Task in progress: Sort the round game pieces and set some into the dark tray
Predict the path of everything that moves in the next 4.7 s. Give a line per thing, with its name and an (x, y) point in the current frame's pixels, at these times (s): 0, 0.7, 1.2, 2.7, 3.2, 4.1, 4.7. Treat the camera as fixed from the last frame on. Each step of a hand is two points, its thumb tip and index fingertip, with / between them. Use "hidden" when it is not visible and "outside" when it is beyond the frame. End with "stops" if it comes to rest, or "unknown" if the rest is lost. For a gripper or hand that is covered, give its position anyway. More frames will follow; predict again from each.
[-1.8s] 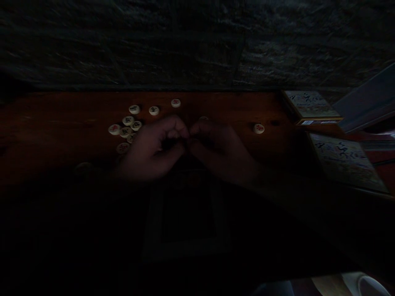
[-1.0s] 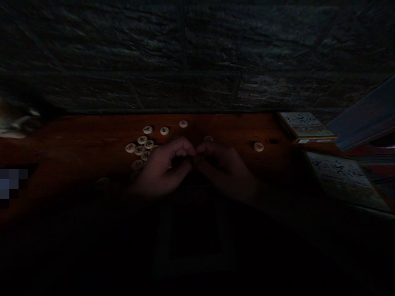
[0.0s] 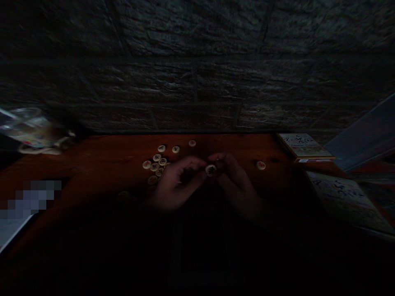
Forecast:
left hand: (207, 172)/(208, 169) (207, 170)/(207, 177) (208, 179)/(210, 174) (205, 168)/(206, 175) (205, 169)/(205, 178) (208, 179)/(209, 177) (207, 175)/(209, 175)
right hand: (212, 170)/(208, 161) (208, 170)/(208, 172) (204, 171)/(206, 169) (209, 170)/(198, 164) (203, 177)/(197, 166) (204, 171)/(198, 168) (208, 168)/(198, 165)

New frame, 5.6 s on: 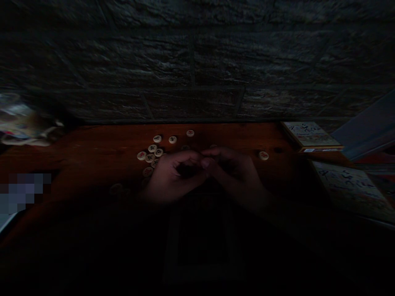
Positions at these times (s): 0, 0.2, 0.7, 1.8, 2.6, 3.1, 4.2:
left hand: (210, 172)/(207, 170) (209, 172)/(207, 170) (206, 162)/(207, 165) (206, 164)/(208, 168) (207, 162)/(208, 165) (207, 171)/(208, 169) (206, 163)/(209, 164)
right hand: (202, 162)/(198, 158) (202, 163)/(198, 158) (211, 159)/(197, 154) (206, 159)/(197, 156) (204, 170)/(195, 152) (204, 162)/(195, 156) (203, 171)/(195, 154)

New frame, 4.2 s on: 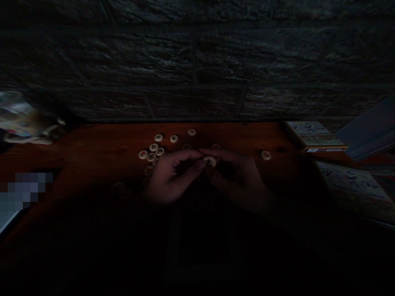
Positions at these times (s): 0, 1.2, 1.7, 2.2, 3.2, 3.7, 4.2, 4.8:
round wooden Chinese chess piece with a black character: (210, 162) (210, 162) (210, 160) (207, 158) (205, 155) (208, 159) (206, 160) (203, 160)
left hand: (208, 162)/(211, 163) (211, 170)/(213, 167) (207, 163)/(212, 163) (207, 159)/(207, 164) (205, 152)/(202, 165) (206, 155)/(201, 169) (206, 157)/(205, 170) (207, 162)/(204, 169)
right hand: (204, 170)/(196, 153) (208, 158)/(196, 153) (210, 159)/(198, 151) (206, 167)/(196, 149) (212, 158)/(201, 146) (203, 170)/(204, 155) (201, 172)/(201, 153) (202, 173)/(200, 154)

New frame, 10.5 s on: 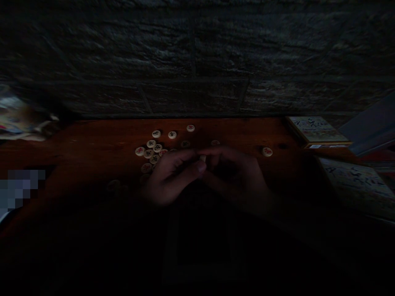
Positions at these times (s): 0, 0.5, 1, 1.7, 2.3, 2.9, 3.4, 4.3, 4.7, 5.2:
round wooden Chinese chess piece with a black character: (202, 160) (203, 159) (204, 160) (205, 160) (208, 164) stops
left hand: (207, 163)/(205, 173) (209, 162)/(207, 172) (208, 163)/(203, 175) (207, 164)/(205, 175) (207, 169)/(198, 185) stops
right hand: (200, 173)/(197, 158) (200, 174)/(197, 158) (201, 173)/(198, 159) (202, 174)/(203, 162) (204, 176)/(205, 169) stops

